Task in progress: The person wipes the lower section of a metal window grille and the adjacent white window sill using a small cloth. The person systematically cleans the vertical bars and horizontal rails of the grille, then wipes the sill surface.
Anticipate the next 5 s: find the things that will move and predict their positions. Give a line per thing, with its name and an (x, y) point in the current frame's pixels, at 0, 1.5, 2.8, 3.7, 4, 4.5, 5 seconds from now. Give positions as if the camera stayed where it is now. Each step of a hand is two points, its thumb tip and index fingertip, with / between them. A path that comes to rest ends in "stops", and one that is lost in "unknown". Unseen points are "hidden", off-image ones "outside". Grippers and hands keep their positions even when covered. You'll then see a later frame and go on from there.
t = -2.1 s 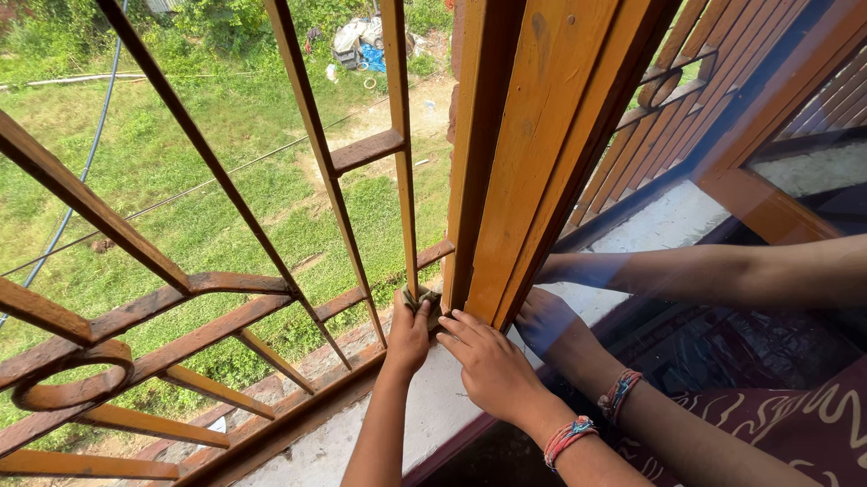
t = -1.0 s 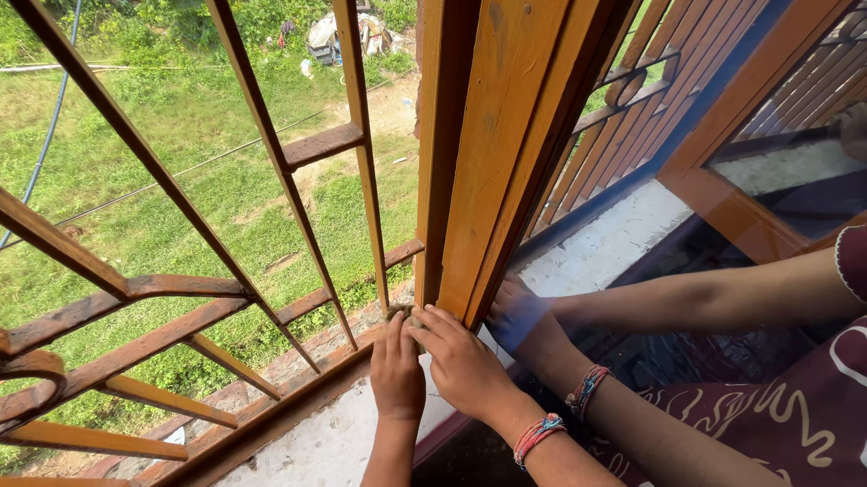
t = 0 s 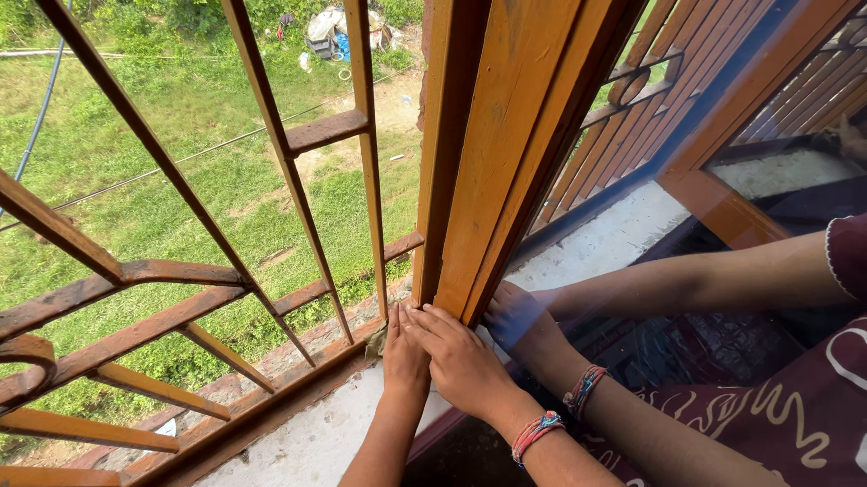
small olive-green cloth: (377, 344) (387, 349) (322, 293) (341, 312) (335, 300) stops
left hand: (429, 333)/(421, 307) (377, 350)/(377, 318) (308, 323)/(318, 287) (307, 324)/(324, 300) (305, 326)/(325, 297) (301, 329)/(332, 302) (303, 334)/(328, 307)
right hand: (433, 346)/(405, 318) (441, 369)/(417, 341) (342, 291)/(332, 270) (360, 301)/(344, 295) (359, 298)/(345, 283) (365, 295)/(345, 287) (365, 302)/(341, 288)

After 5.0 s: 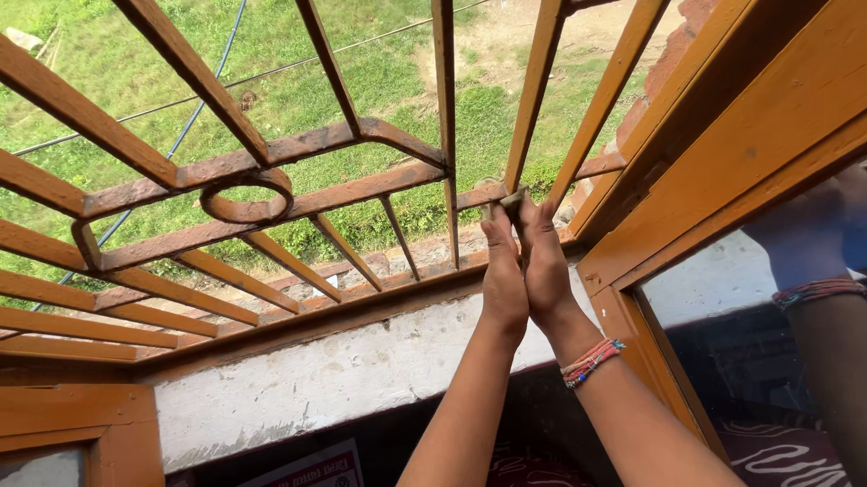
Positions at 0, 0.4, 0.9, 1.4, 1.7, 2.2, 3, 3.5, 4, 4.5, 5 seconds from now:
small olive-green cloth: (508, 204) (500, 218) (500, 238) (500, 241) (494, 217) (497, 177) (450, 200) (445, 209) (454, 229) (453, 230) (455, 216)
left hand: (484, 226)/(498, 211) (480, 221)/(491, 208) (480, 234)/(485, 223) (494, 250)/(492, 235) (485, 246)/(475, 209) (499, 193)/(498, 170) (470, 210)/(459, 196) (420, 186)/(442, 187) (423, 199)/(459, 221) (437, 220)/(463, 221) (438, 207)/(454, 198)
right hand: (553, 209)/(517, 194) (545, 208)/(505, 209) (528, 227)/(504, 227) (513, 247)/(491, 246) (512, 239)/(516, 221) (526, 226)/(522, 205) (513, 244)/(500, 223) (523, 258)/(505, 243) (523, 263)/(507, 250) (492, 257)/(479, 242) (463, 237)/(467, 200)

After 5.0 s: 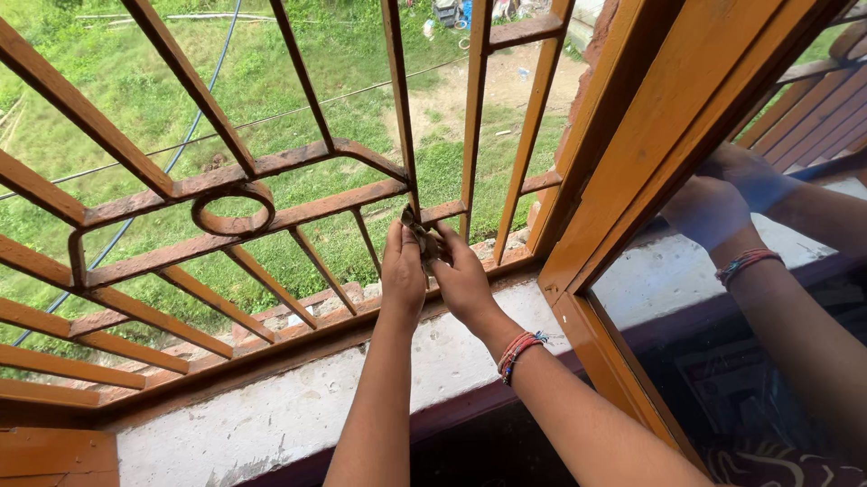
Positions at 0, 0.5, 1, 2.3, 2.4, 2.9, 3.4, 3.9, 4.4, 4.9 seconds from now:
small olive-green cloth: (423, 238) (417, 214) (429, 227) (425, 203) (425, 189) (424, 254) (425, 246) (428, 284) (395, 299) (363, 217)
left hand: (406, 230)/(420, 222) (403, 213)/(424, 212) (426, 235)/(432, 228) (434, 217)/(426, 220) (431, 207)/(426, 213) (441, 264)/(425, 271) (435, 249)/(425, 255) (413, 286)/(409, 275) (388, 300)/(385, 291) (380, 231)/(357, 231)
right hand: (431, 256)/(432, 223) (428, 290)/(424, 259) (425, 290)/(426, 266) (453, 268)/(449, 251) (452, 269)/(446, 256) (456, 273)/(452, 251) (459, 270)/(455, 250) (459, 272)/(454, 253) (426, 285)/(442, 249) (425, 294)/(437, 249)

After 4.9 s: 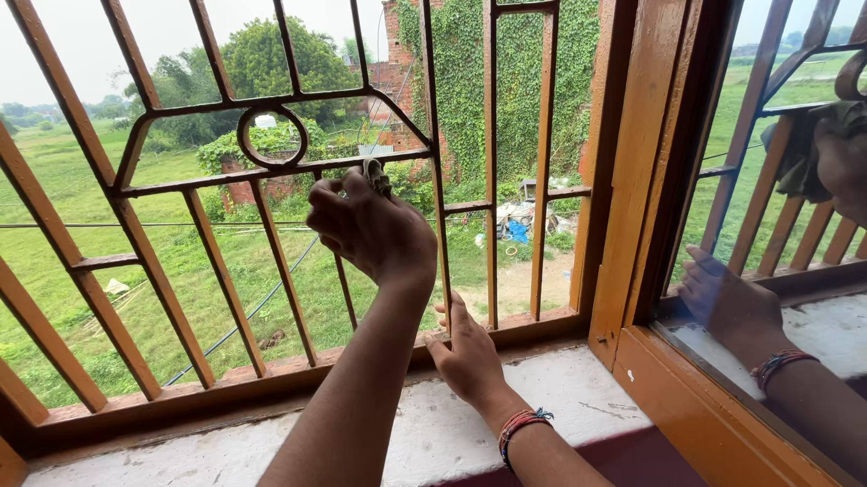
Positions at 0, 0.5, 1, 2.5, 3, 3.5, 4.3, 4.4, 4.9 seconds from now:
small olive-green cloth: (371, 179) (385, 190) (404, 314) (402, 309) (398, 274) (415, 321) (379, 246) (371, 251) (360, 248)
left hand: (386, 203)/(363, 192) (401, 191)/(385, 179) (386, 281)/(405, 287) (384, 281)/(395, 284) (369, 243)/(394, 255) (388, 301)/(396, 297) (327, 402)/(303, 358) (328, 397)/(306, 355) (325, 394)/(310, 359)
right hand: (429, 339)/(449, 286) (431, 342)/(450, 290) (434, 347)/(451, 292) (431, 349)/(452, 293) (432, 349)/(452, 291) (432, 344)/(426, 300) (365, 269)/(381, 248) (359, 261)/(373, 239) (363, 246)/(365, 246)

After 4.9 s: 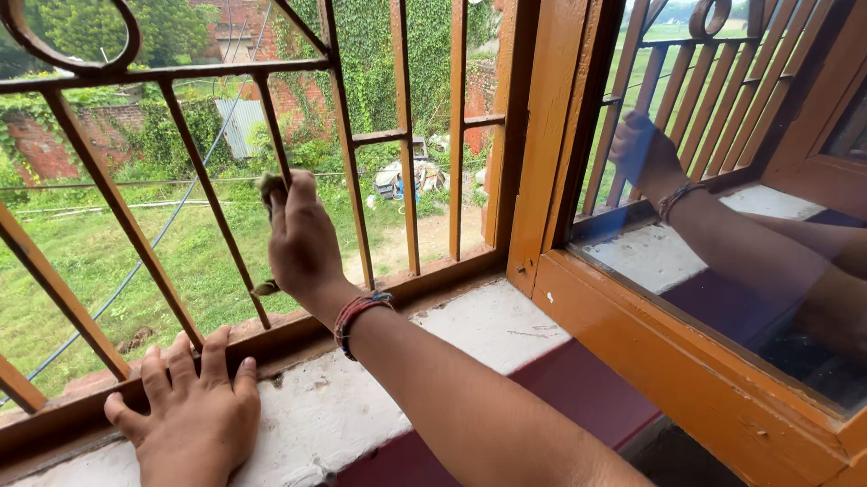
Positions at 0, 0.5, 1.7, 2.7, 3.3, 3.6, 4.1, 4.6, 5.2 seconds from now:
small olive-green cloth: (272, 196) (260, 131) (261, 110) (291, 214) (222, 141) (184, 156) (205, 164) (217, 211) (250, 271)
right hand: (276, 192)/(278, 193) (285, 100)/(263, 101) (258, 125)/(286, 122) (288, 224)/(307, 214) (223, 112)/(253, 124) (184, 163)/(208, 151) (204, 173)/(215, 184) (210, 204)/(234, 215) (246, 279)/(268, 268)

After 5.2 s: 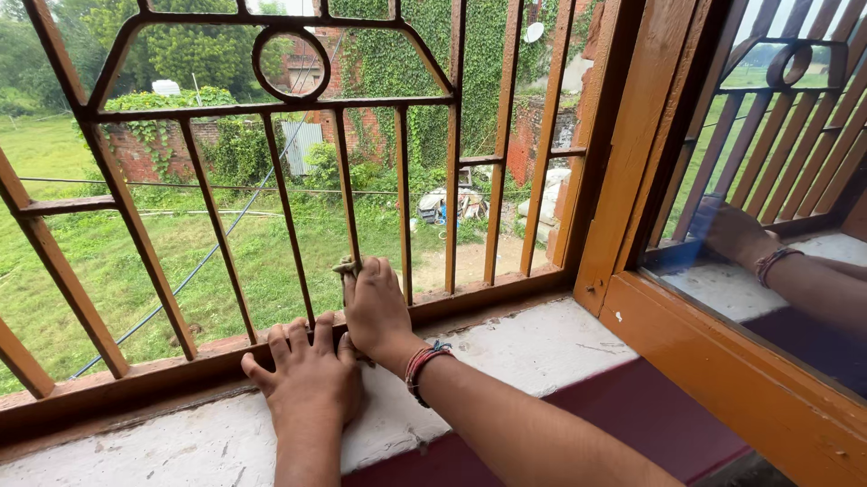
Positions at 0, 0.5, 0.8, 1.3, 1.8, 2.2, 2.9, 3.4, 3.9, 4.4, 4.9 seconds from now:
small olive-green cloth: (348, 271) (331, 192) (351, 287) (328, 159) (352, 276) (259, 160) (292, 258) (277, 203) (299, 290) (280, 241) (248, 272)
left hand: (341, 344)/(323, 316) (343, 345)/(323, 321) (343, 347)/(323, 320) (343, 346)/(325, 321) (335, 341)/(316, 319) (337, 339)/(320, 323) (337, 356)/(323, 333) (335, 338)/(321, 323) (344, 360)/(316, 319) (293, 343)/(298, 324) (224, 265)/(226, 254)
right hand: (346, 277)/(362, 270) (332, 202)/(345, 203) (348, 294)/(368, 277) (327, 169)/(332, 177) (356, 296)/(374, 280) (262, 156)/(288, 153) (286, 266)/(302, 272) (277, 213)/(275, 212) (295, 301)/(310, 307) (275, 250)/(287, 260) (277, 228)/(264, 244)

